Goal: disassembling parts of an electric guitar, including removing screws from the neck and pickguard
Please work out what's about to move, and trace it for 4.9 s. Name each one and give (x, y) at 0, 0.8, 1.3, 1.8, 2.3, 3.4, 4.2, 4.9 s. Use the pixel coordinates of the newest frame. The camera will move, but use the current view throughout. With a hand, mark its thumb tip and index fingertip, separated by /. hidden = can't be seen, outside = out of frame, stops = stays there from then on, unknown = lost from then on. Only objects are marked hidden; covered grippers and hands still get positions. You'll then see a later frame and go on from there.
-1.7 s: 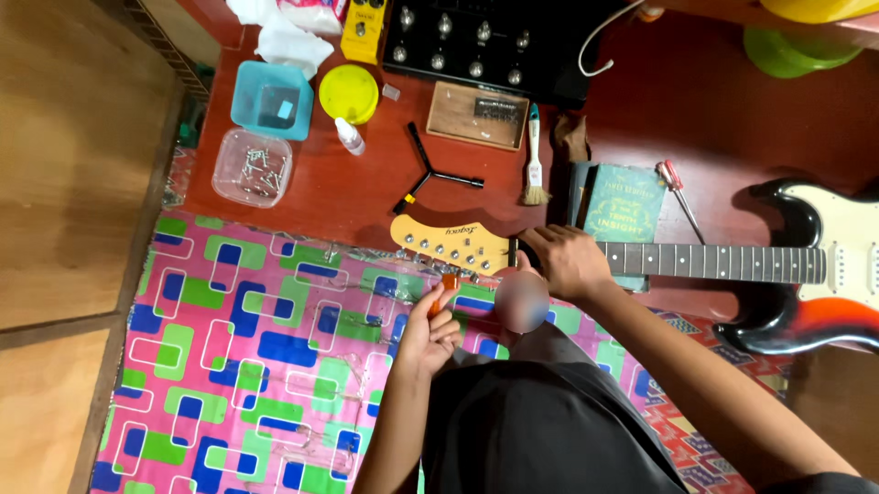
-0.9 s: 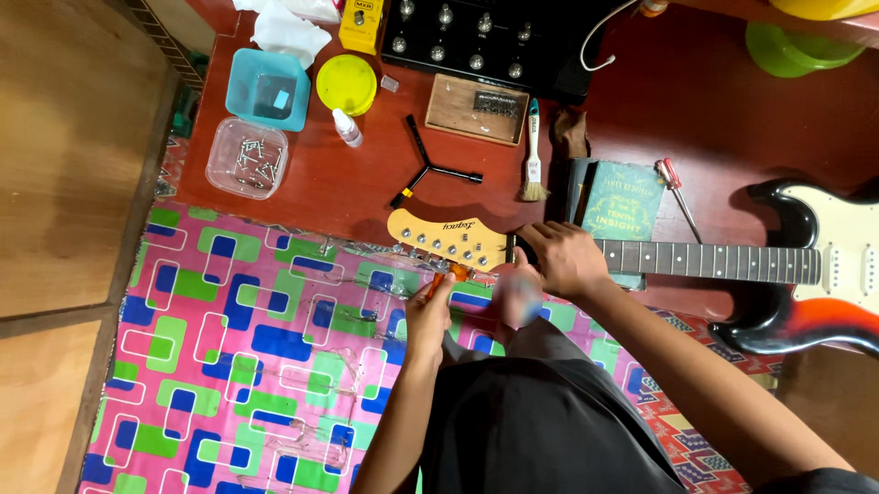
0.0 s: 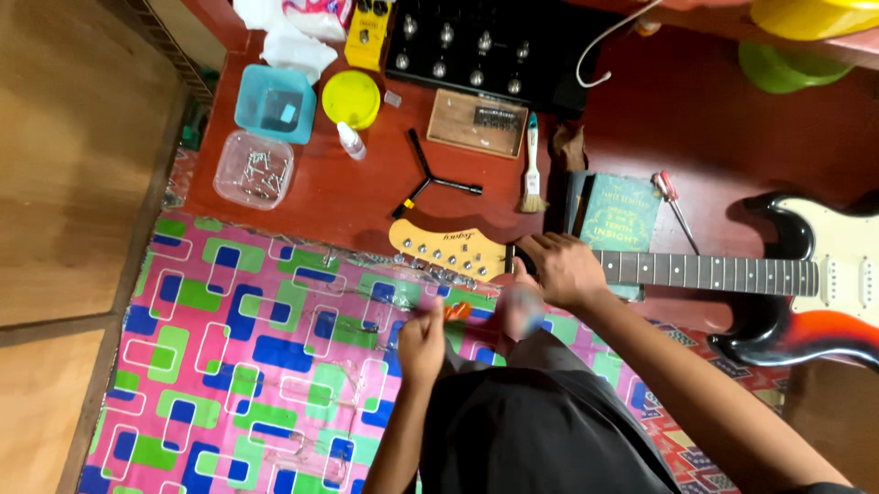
orange string winder: (453, 312) (459, 290) (457, 289) (471, 290) (423, 302) (422, 281) stops
sunburst electric guitar: (776, 276) (768, 274) (768, 276) (768, 276) (775, 279) (774, 284) (770, 291) (776, 295)
left hand: (444, 304)/(447, 343) (440, 280)/(452, 287) (437, 280)/(439, 308) (459, 282)/(466, 293) (431, 305)/(429, 308) (421, 277)/(402, 299) (418, 294)/(421, 305) (408, 291)/(415, 304)

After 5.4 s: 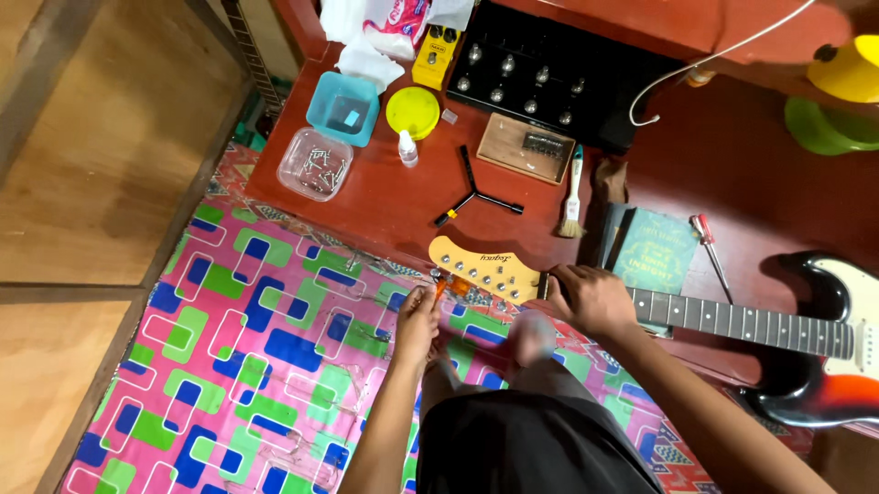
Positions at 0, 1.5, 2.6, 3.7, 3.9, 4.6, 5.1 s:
orange string winder: (449, 285) (458, 312) (455, 299) (443, 282) (450, 284) (419, 267) (438, 293)
sunburst electric guitar: (810, 335) (818, 332) (826, 337) (822, 335) stops
left hand: (434, 285)/(441, 298) (454, 307)/(466, 306) (451, 305)/(458, 303) (431, 282)/(442, 298) (452, 299)/(458, 312) (403, 276)/(420, 285) (449, 295)/(450, 300)

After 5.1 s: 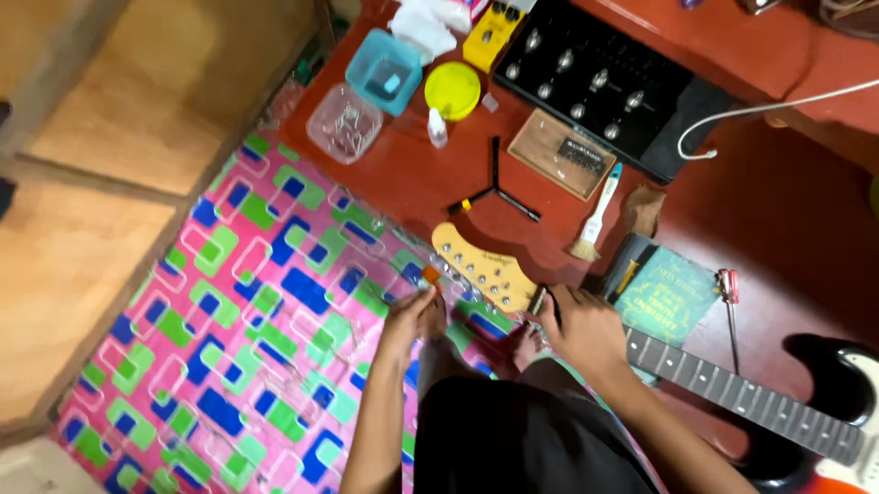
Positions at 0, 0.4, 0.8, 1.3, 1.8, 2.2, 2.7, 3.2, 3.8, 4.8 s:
orange string winder: (430, 276) (438, 277) (431, 283) (437, 285) (439, 271) (440, 272) (447, 272) (445, 273) (448, 297) (447, 298)
sunburst electric guitar: (817, 428) (795, 415) (794, 413) (803, 418) (801, 420) (802, 419) (809, 420) (806, 416) stops
left hand: (439, 282)/(442, 286) (441, 282)/(441, 301) (431, 280)/(449, 290) (436, 281)/(454, 286) (443, 286)/(446, 280) (427, 287)/(433, 289) (442, 284)/(446, 290) (445, 275)/(451, 289) (445, 285)/(464, 310) (446, 282)/(465, 295)

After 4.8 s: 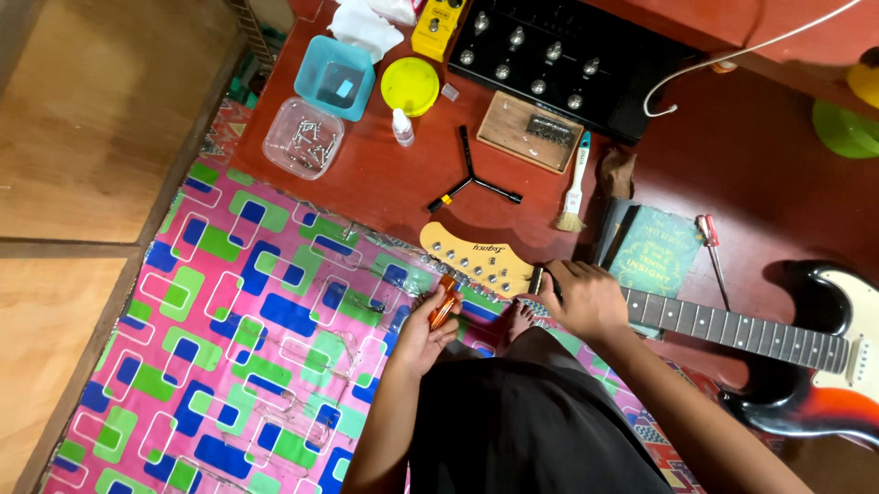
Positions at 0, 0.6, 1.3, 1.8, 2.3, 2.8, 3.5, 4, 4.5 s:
orange string winder: (445, 302) (449, 280) (428, 281) (426, 266) (420, 266) (424, 265) (431, 264) stops
sunburst electric guitar: (806, 346) (803, 347) (809, 347) (802, 346) (794, 344) (798, 343) (796, 342) (785, 342) (761, 334)
left hand: (442, 286)/(462, 294) (455, 280)/(464, 291) (430, 274)/(441, 285) (428, 269)/(439, 281) (411, 274)/(411, 278) (418, 276)/(413, 276) (430, 279)/(427, 278) (433, 283)/(433, 283) (427, 276)/(424, 273)
right hand: (546, 279)/(557, 286) (544, 277)/(555, 283) (546, 277)/(557, 285) (544, 278)/(551, 281) (542, 276)/(551, 282) (542, 277)/(552, 280) (541, 277)/(552, 281) (540, 274)/(552, 280) (529, 269)/(536, 275)

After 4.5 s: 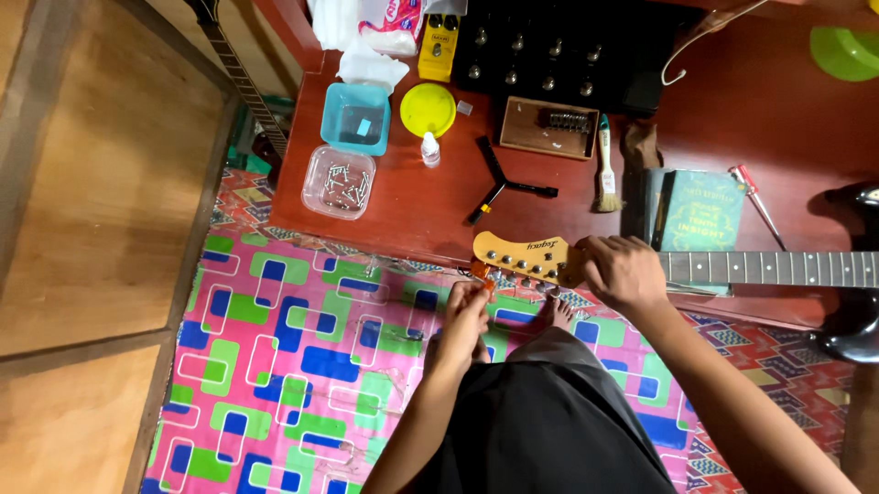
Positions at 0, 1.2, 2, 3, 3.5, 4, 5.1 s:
orange string winder: (482, 276) (488, 233) (576, 146) (579, 164) stops
black Y-shaped socket wrench: (503, 184) (503, 184) (503, 184) (503, 184) (503, 184) (505, 179) (657, 285)
red-handled screwdriver: (755, 199) (755, 199) (755, 199) (774, 154) (743, 173) (746, 196) (746, 196)
sunburst electric guitar: (841, 269) (869, 264) outside outside (870, 269) stops
left hand: (487, 290)/(484, 288) (506, 231)/(499, 228) (592, 162)/(621, 131) (738, 274)/(731, 238) (543, 187)/(544, 189) (506, 186)/(501, 186) (648, 284)/(649, 277)
right hand: (589, 260)/(597, 264) (581, 247)/(594, 249) (659, 226)/(653, 214) (779, 159)/(785, 159) (731, 159)/(748, 181) (720, 222)/(733, 220) (643, 291)/(656, 265)

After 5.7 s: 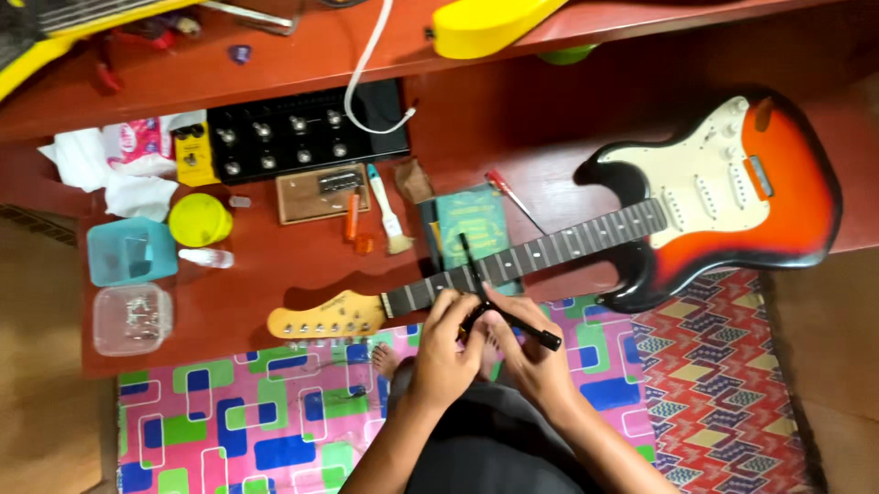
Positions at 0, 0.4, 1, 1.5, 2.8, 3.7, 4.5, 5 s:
black Y-shaped socket wrench: (486, 303) (585, 275) (640, 188) (631, 163) (448, 222) (430, 229) stops
red-handled screwdriver: (511, 196) (511, 196) (511, 196) (511, 196) (511, 196) (490, 171) (725, 173) (723, 174)
sunburst electric guitar: (635, 222) (635, 222) (610, 234) (622, 225) (636, 214) (636, 214) (630, 217) (639, 212)
left hand: (483, 317)/(486, 305) (602, 249)/(608, 231) (645, 217)/(635, 183) (649, 179)/(661, 175) (429, 237)/(434, 217) (436, 222)/(419, 202) (650, 191)/(652, 187) (655, 186)/(658, 184)
right hand: (491, 315)/(485, 292) (645, 307)/(618, 266) (727, 228)/(763, 184) (730, 214)/(741, 186) (462, 237)/(457, 231) (505, 189)/(512, 179) (715, 169)/(707, 174) (709, 170)/(709, 175)

